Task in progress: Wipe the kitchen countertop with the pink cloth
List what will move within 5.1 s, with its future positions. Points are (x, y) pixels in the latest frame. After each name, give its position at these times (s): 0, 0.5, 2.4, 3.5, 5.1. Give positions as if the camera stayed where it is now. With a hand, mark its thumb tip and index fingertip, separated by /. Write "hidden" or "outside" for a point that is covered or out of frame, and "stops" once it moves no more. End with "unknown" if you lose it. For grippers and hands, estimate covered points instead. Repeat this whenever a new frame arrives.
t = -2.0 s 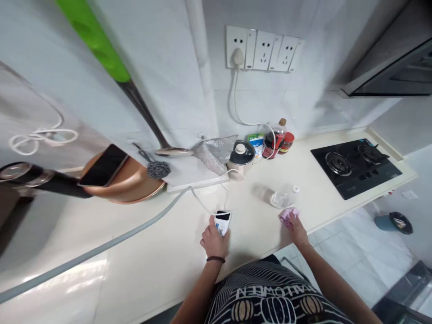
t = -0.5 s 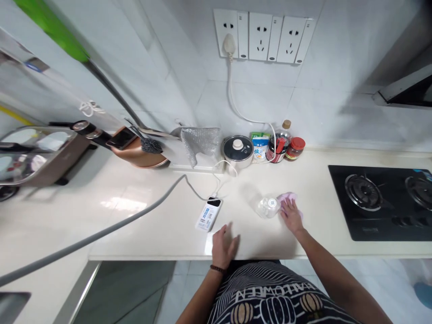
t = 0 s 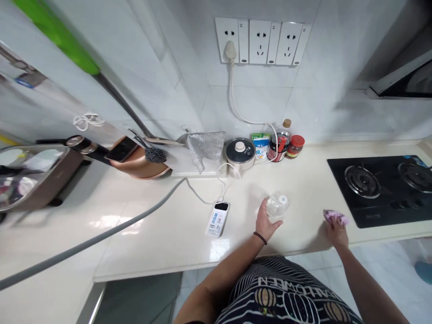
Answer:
pink cloth: (335, 218) (283, 224) hidden (327, 183) (306, 153)
clear plastic bottle: (276, 206) (274, 203) (250, 207) (255, 176) (258, 171)
left hand: (281, 223)/(265, 199) (278, 211)/(266, 192) (252, 215)/(242, 200) (259, 183)/(248, 171) unknown
right hand: (327, 223)/(323, 217) (282, 231)/(275, 222) unknown

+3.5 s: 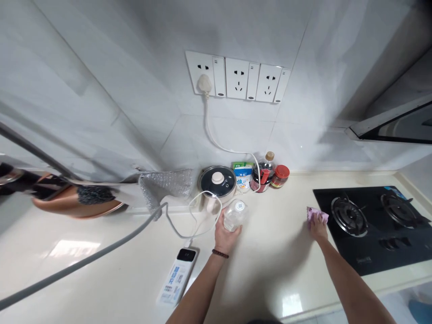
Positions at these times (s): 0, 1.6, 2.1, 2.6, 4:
pink cloth: (317, 216) (294, 181) (307, 199) (327, 257) (299, 249)
clear plastic bottle: (234, 216) (239, 209) stops
right hand: (312, 223)/(308, 219) (289, 188)/(286, 185) (303, 208)/(301, 203) (319, 262)/(320, 245) (303, 247)/(301, 242)

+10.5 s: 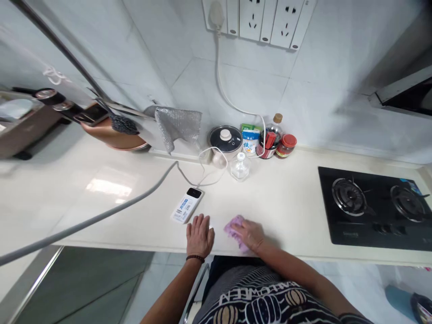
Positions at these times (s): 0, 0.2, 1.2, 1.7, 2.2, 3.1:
pink cloth: (270, 217) (253, 219) (255, 183) (247, 193) (235, 189) (226, 212)

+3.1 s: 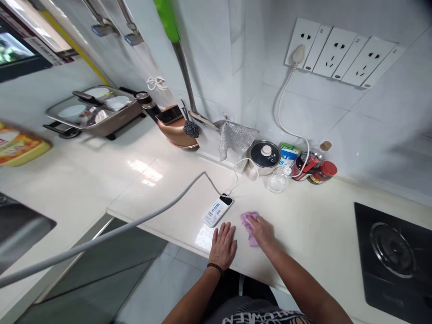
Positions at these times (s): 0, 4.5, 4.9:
pink cloth: (250, 226) (305, 212) (258, 241)
right hand: (251, 223)/(247, 215) (305, 211)/(306, 207) (259, 240)/(256, 233)

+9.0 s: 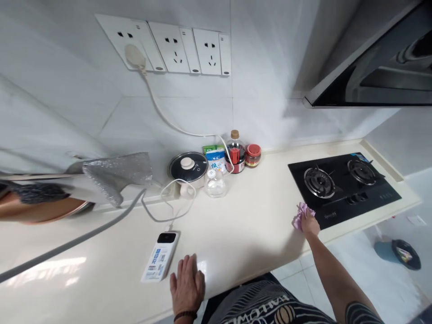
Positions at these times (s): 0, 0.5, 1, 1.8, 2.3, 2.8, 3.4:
pink cloth: (302, 216) (289, 185) (289, 189) (288, 196) (246, 238) (268, 237) (295, 236)
clear plastic bottle: (215, 183) (215, 183) (215, 183) (215, 183) (215, 183) (215, 183) (227, 186)
left hand: (196, 273)/(191, 254) (195, 275)/(192, 257) (195, 276)/(192, 258) (196, 275)/(194, 256) (196, 273)/(195, 257) (219, 215)/(203, 207) (233, 191)/(218, 181)
right hand: (303, 212)/(305, 209) (289, 181)/(292, 179) unknown

